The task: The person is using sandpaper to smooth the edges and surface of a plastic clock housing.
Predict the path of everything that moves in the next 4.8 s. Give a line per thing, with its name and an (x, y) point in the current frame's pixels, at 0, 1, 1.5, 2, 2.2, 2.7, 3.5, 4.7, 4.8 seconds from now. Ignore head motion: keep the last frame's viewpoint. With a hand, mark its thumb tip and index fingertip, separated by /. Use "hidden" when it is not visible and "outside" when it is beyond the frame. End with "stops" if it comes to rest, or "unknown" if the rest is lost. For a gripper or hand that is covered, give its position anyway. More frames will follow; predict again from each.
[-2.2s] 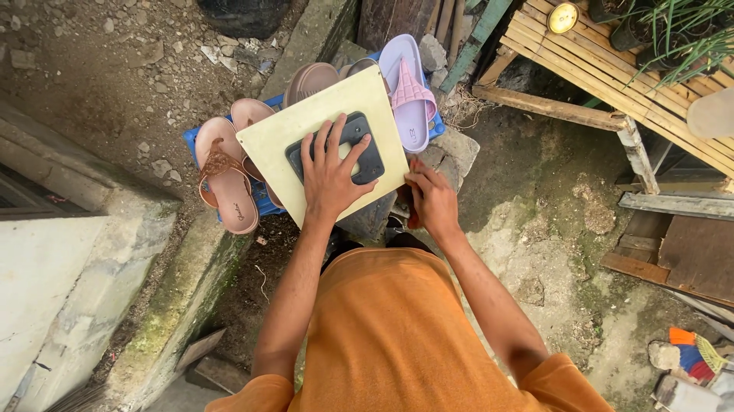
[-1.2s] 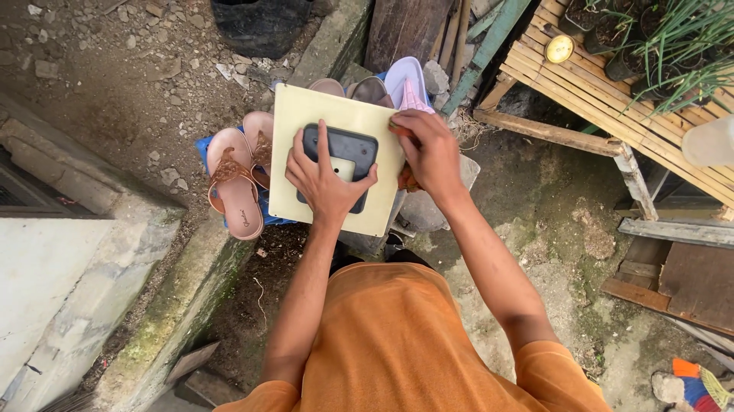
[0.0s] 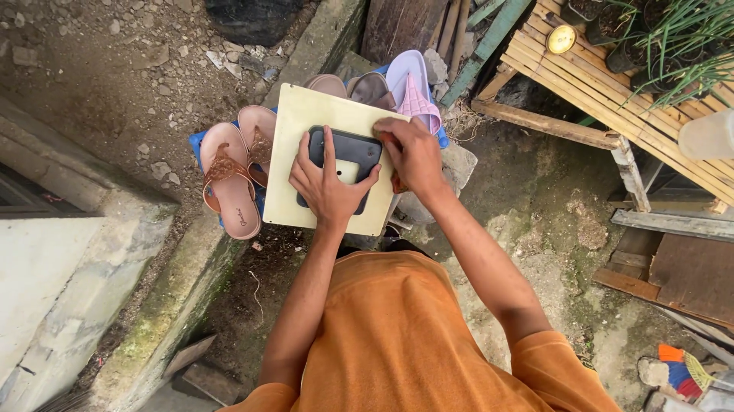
cream square plastic clock housing: (337, 161) (337, 162) (338, 160) (337, 160) (338, 162) (339, 161) (337, 161) (323, 146) (324, 147)
orange-red rag with sandpaper: (398, 181) (408, 178) (400, 231) (410, 194) (386, 238) (390, 166) (382, 221) (443, 159) (401, 181)
left hand: (377, 165)/(327, 127) (378, 164)/(328, 127) (378, 164)/(328, 126) (378, 165)/(325, 127) (378, 165)/(326, 128) (378, 165)/(327, 129) (346, 212)/(335, 123) (376, 173)/(342, 119) (376, 172)/(342, 119)
right hand: (386, 141)/(382, 125) (406, 147)/(406, 130) (397, 195)/(392, 184) (388, 221)/(382, 211) (387, 241)/(379, 230) (389, 173)/(402, 174) (376, 222)/(383, 213) (382, 148)/(377, 137) (386, 155)/(381, 145)

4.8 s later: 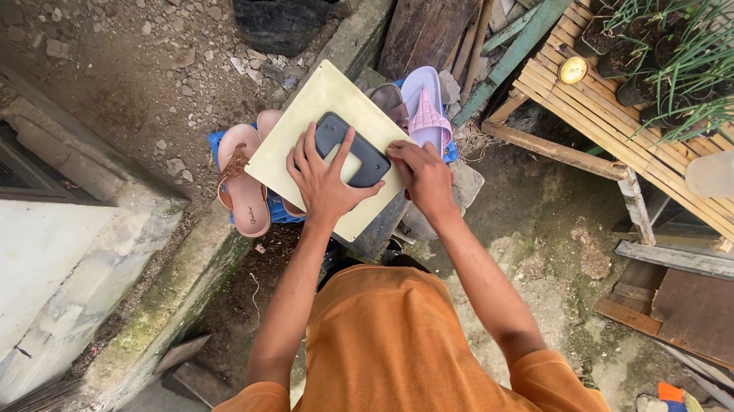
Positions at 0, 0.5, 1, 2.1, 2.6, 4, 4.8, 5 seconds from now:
orange-red rag with sandpaper: (408, 192) (385, 235) (427, 170) (466, 203) (402, 205) (400, 184) (374, 229) (385, 225)
left hand: (383, 182)/(355, 128) (385, 179)/(353, 125) (383, 178)/(355, 130) (388, 175)/(355, 132) (387, 175)/(353, 132) (380, 167)/(353, 135) (340, 217)/(375, 149) (335, 213)/(381, 160)
right hand: (395, 165)/(390, 155) (386, 218)/(383, 210) (366, 123)/(364, 110) (411, 152)/(409, 139) (387, 223)/(384, 215) (401, 177)/(408, 166) (374, 229)/(375, 216) (382, 223)/(383, 210)

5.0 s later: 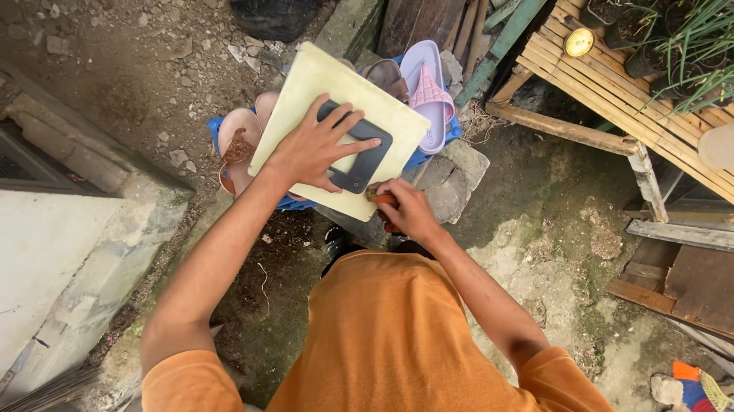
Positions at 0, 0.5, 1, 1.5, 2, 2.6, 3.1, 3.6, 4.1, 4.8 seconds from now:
cream square plastic clock housing: (337, 134) (344, 128) (336, 131) (338, 132) (334, 136) (338, 131) (340, 134) (343, 133) (338, 135) (337, 119)
orange-red rag with sandpaper: (385, 206) (435, 164) (415, 188) (426, 192) (412, 175) (427, 184) (418, 212) (432, 142) (451, 147) (448, 200)
left hand: (335, 195)/(378, 139) (367, 176)/(371, 116) (368, 176)/(367, 117) (369, 178)/(369, 121) (367, 179)/(368, 122) (369, 179)/(370, 123) (369, 181)/(371, 124) (370, 181)/(371, 124) (371, 181)/(371, 124) (385, 152)/(352, 99)
right hand: (382, 204)/(382, 191) (425, 118)/(423, 100) (405, 172)/(398, 164) (411, 123)/(405, 111) (395, 172)/(395, 166) (404, 105)/(400, 98) (415, 198)/(410, 191) (399, 77)/(394, 69) (405, 152)/(399, 146) (452, 175)/(451, 163)

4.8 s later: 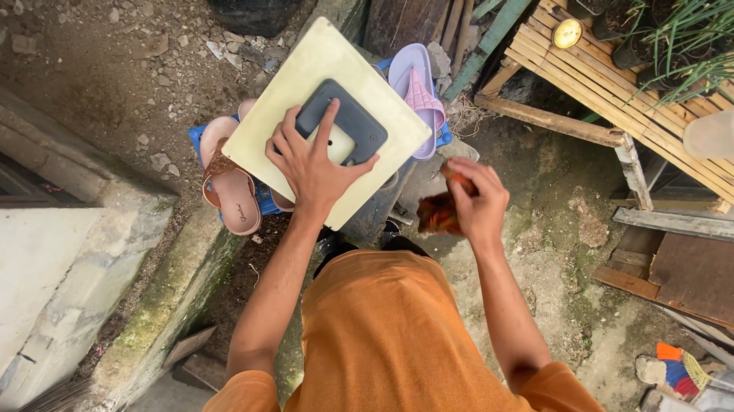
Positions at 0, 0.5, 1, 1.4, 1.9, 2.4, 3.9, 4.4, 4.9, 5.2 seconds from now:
orange-red rag with sandpaper: (443, 206) (421, 156) (397, 208) (406, 178) (379, 223) (381, 179) (358, 213) (388, 183) (353, 222) (382, 220)
left hand: (377, 159)/(343, 105) (377, 152)/(337, 101) (380, 150)/(340, 103) (373, 139)/(337, 104) (372, 136)/(336, 103) (370, 139)/(337, 105) (373, 141)/(341, 108) (374, 139)/(340, 107) (369, 165)/(338, 107) (373, 166)/(327, 100)
right hand: (446, 180)/(445, 168) (409, 127)/(406, 116) (392, 185)/(387, 176) (411, 142)/(408, 128) (378, 184)/(370, 178) (378, 173)/(379, 167) (356, 210)/(357, 207) (383, 177)/(386, 173) (358, 221)/(357, 215) (375, 210)/(377, 204)

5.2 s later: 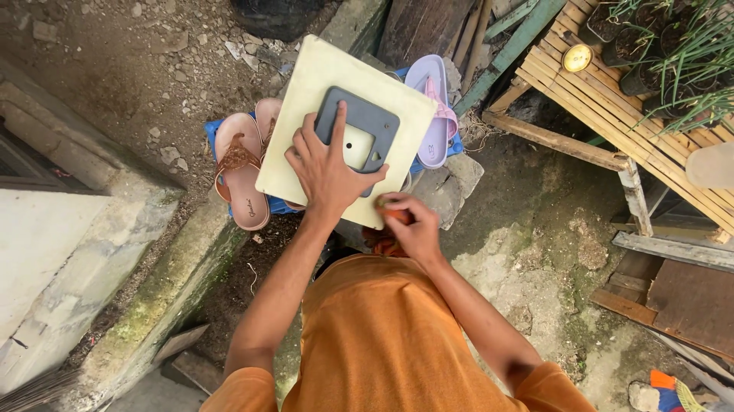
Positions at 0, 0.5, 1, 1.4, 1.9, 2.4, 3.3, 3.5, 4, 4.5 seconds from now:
orange-red rag with sandpaper: (390, 224) (423, 158) (388, 215) (405, 211) (399, 228) (413, 196) (404, 185) (391, 217) (409, 188) (393, 210)
left hand: (385, 171)/(347, 103) (390, 161)/(344, 117) (379, 151)/(342, 117) stops
right hand: (384, 215)/(386, 208) (416, 134)/(421, 126) (388, 213)/(388, 207) (408, 180)/(407, 172) (395, 231)/(397, 229) (391, 215)/(394, 213) (397, 180)/(402, 175) (391, 210)/(395, 204) (405, 146)/(406, 140) (381, 219)/(381, 214)

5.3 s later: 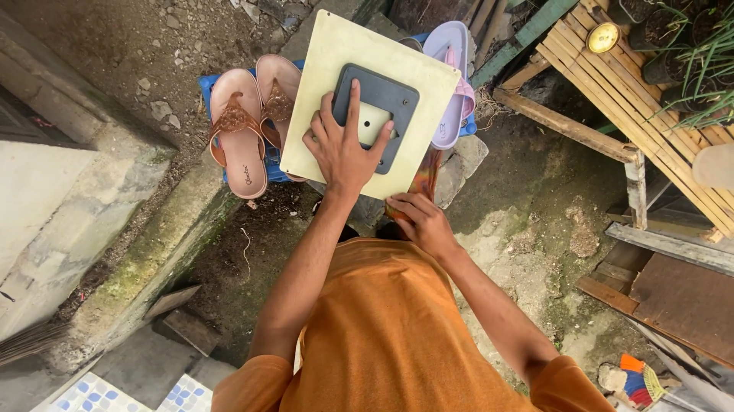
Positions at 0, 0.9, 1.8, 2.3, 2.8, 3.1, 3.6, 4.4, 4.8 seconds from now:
orange-red rag with sandpaper: (417, 190) (405, 213) (449, 130) (421, 149) (407, 199) (438, 123) (391, 208) (407, 205) (391, 193)
left hand: (389, 124)/(353, 85) (354, 98)/(351, 61) (399, 136)/(392, 65) (405, 140)/(382, 71) (401, 117)/(384, 68) (399, 115)/(386, 72) (399, 119)/(384, 74) (409, 147)/(384, 74) unknown
right hand: (396, 214)/(392, 197) (406, 194)/(408, 181) (445, 97)/(451, 80) (419, 144)/(426, 129) (404, 176)/(405, 157) (434, 125)/(444, 105) (392, 201)/(390, 182) (396, 212)/(392, 194) (395, 193)/(396, 176)

